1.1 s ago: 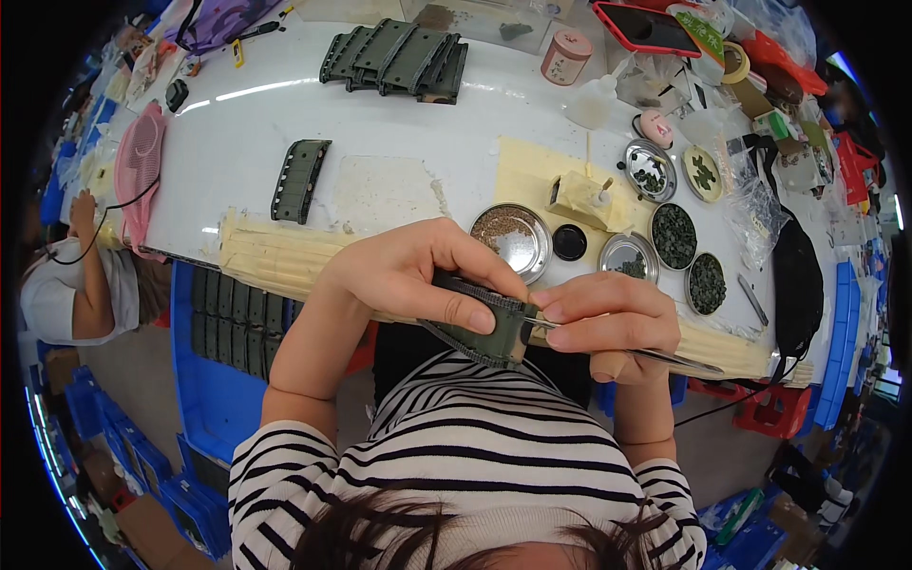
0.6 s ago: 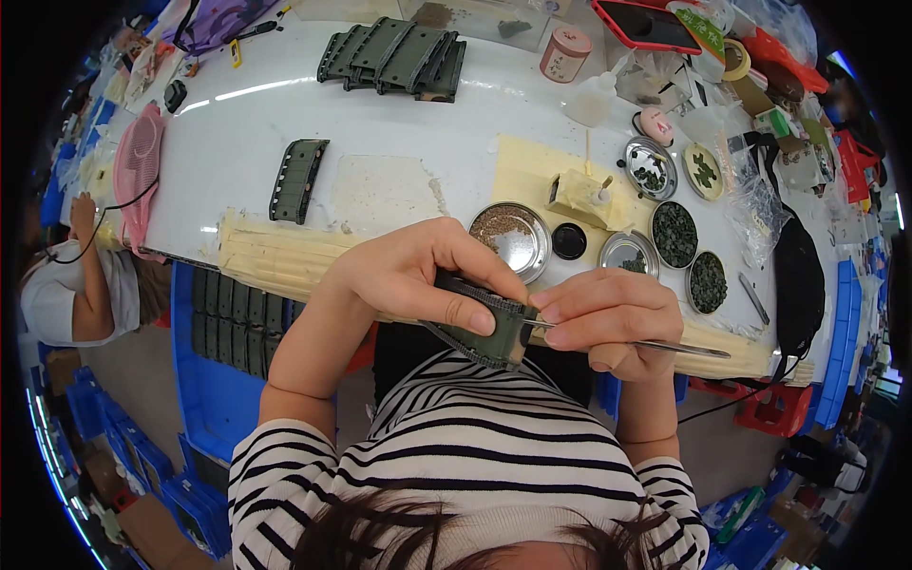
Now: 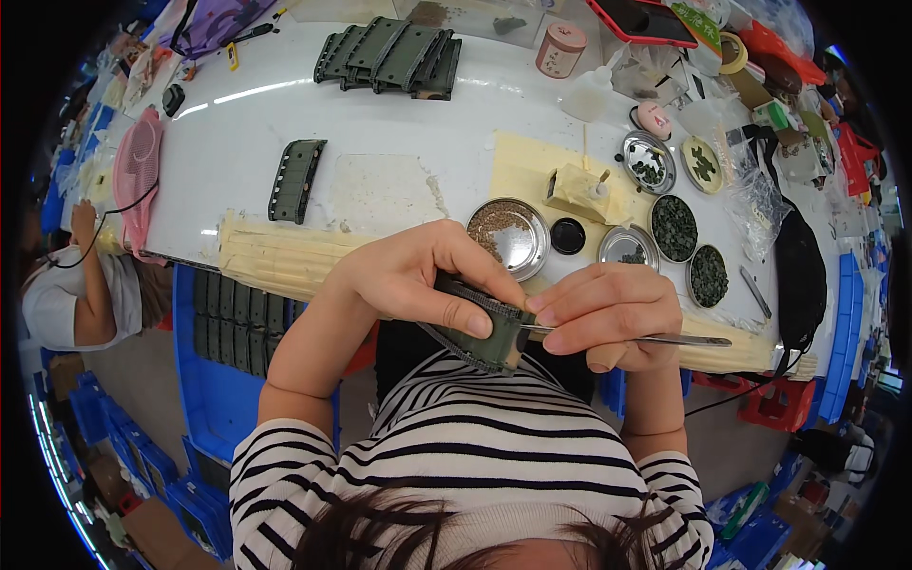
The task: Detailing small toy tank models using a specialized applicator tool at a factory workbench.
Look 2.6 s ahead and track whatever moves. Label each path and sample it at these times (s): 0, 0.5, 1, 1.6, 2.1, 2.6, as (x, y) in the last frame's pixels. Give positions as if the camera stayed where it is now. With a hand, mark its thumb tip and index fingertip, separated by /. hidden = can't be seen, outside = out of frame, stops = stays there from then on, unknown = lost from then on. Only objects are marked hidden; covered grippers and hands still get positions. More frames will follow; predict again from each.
dark green toy tank hull part: (483, 328) (483, 326) (489, 297) (554, 231) (487, 151) (482, 148)
metal tweezers: (630, 336) (630, 335) (612, 306) (622, 323) (611, 335) (596, 337)
left hand: (483, 337)/(522, 312) (487, 331)/(524, 309) (492, 299)/(530, 182) (482, 196)/(535, 164) (427, 141)/(507, 142) (418, 139)/(501, 142)
right hand: (593, 379)/(557, 337) (598, 375)/(559, 332) (534, 338)/(572, 284) (518, 284)/(609, 295) (514, 371)/(593, 294) (516, 378)/(573, 296)

